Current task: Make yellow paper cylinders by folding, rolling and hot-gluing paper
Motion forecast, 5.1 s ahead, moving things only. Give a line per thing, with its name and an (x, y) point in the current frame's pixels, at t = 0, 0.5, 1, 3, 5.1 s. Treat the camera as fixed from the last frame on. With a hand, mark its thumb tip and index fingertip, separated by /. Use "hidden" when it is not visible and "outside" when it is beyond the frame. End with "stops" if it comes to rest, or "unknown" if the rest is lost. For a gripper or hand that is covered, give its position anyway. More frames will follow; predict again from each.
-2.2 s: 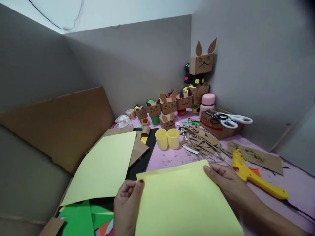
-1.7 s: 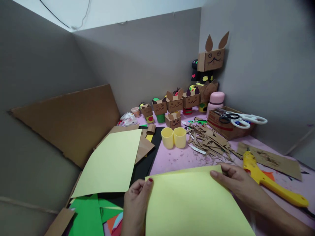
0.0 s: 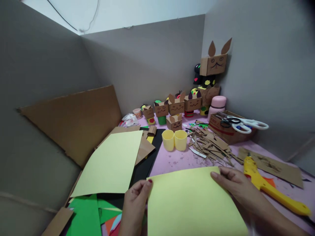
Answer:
yellow paper sheet: (190, 206) (186, 190) (188, 197) (186, 200) (185, 197)
right hand: (208, 175)/(204, 179) (211, 166)/(210, 177) (211, 168)/(212, 180) stops

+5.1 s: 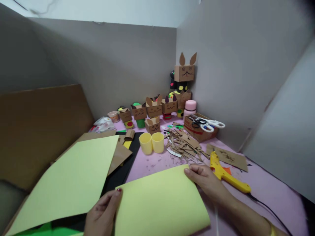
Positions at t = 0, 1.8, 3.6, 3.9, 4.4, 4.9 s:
yellow paper sheet: (160, 203) (158, 203) (159, 205) (156, 217) (189, 224) outside
left hand: (125, 190)/(126, 193) (125, 190)/(124, 194) (128, 192)/(123, 198) (126, 193)/(123, 197) (152, 203)/(149, 211) outside
right hand: (184, 170)/(185, 180) (184, 170)/(186, 181) (185, 169)/(187, 180) (180, 182)/(185, 190) (203, 181)/(209, 188) (201, 219)/(215, 233)

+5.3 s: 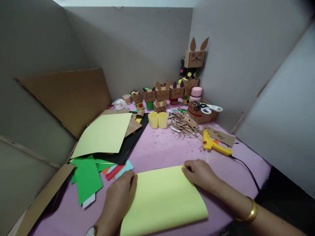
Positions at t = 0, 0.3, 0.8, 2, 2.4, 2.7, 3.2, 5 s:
yellow paper sheet: (163, 199) (165, 201) (167, 201) (171, 192) (164, 196) (165, 200) (162, 204) (164, 199)
yellow hot glue gun: (214, 145) (214, 145) (214, 145) (214, 145) (214, 145) (214, 145) (214, 145) (233, 146)
left hand: (135, 176)/(135, 181) (137, 177)/(147, 169) (151, 182)/(159, 182) (163, 210)/(164, 183) (171, 216)/(157, 178) (169, 228)/(158, 184) (145, 227)/(145, 197) outside/(155, 223)
right hand: (185, 168)/(189, 177) (185, 168)/(189, 176) (186, 168)/(188, 175) (139, 220)/(148, 180) (169, 211)/(171, 181) (177, 210)/(175, 184) (177, 211)/(175, 185) (225, 151)/(218, 141)

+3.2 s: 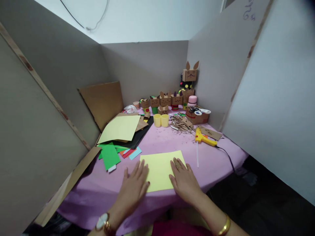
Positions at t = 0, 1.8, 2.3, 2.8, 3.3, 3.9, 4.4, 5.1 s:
yellow paper sheet: (161, 170) (163, 165) (161, 166) (162, 161) (168, 162) stops
yellow hot glue gun: (204, 138) (213, 135) (214, 138) stops
left hand: (149, 180)/(150, 166) (158, 187)/(156, 180) (151, 181)/(145, 166) (151, 174)/(155, 172) (156, 181)/(160, 175) (158, 197)/(151, 175) (161, 191)/(154, 173) (155, 158)/(151, 149)
right hand: (171, 175)/(171, 161) (208, 138)/(204, 132) (174, 176)/(177, 159) (183, 164)/(176, 165) (189, 172)/(181, 169) (191, 192)/(188, 169) (180, 196)/(178, 171) (177, 157)/(180, 146)

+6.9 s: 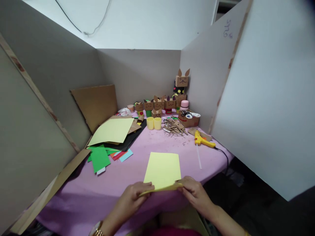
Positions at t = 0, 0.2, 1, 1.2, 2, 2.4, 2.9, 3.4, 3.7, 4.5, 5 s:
yellow paper sheet: (163, 172) (163, 173) (163, 167) (163, 162) (162, 160) (162, 161) (158, 149) (155, 139) (153, 141) (154, 144) (151, 145)
left hand: (149, 195)/(155, 193) (150, 178)/(151, 185) (149, 165)/(152, 158) (152, 157)/(153, 157) (151, 157)/(151, 153) (153, 159)/(154, 156) (150, 145)/(150, 146) (146, 138)/(145, 139) (145, 140)/(142, 140) (146, 144)/(144, 137) (145, 145)/(146, 144)
right hand: (179, 188)/(174, 191) (179, 179)/(176, 185) (181, 165)/(171, 164) (177, 158)/(172, 158) (172, 155)/(171, 151) (175, 157)/(173, 159) (168, 149)/(166, 146) (162, 134)/(162, 132) (161, 137)/(161, 135) (164, 139)/(163, 139) (162, 143)/(160, 137)

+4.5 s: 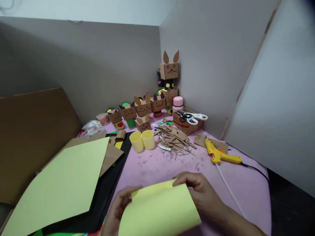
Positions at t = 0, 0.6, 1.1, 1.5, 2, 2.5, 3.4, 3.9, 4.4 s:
yellow paper sheet: (159, 210) (152, 211) (155, 212) (150, 210) (162, 211) (163, 216) (144, 134) (144, 137) (144, 140)
left hand: (141, 214)/(134, 189) (139, 213)/(140, 204) unknown
right hand: (175, 190)/(174, 190) (173, 200)/(166, 183) (172, 206)/(164, 174) (173, 189)/(171, 192) (176, 197)/(172, 191) unknown

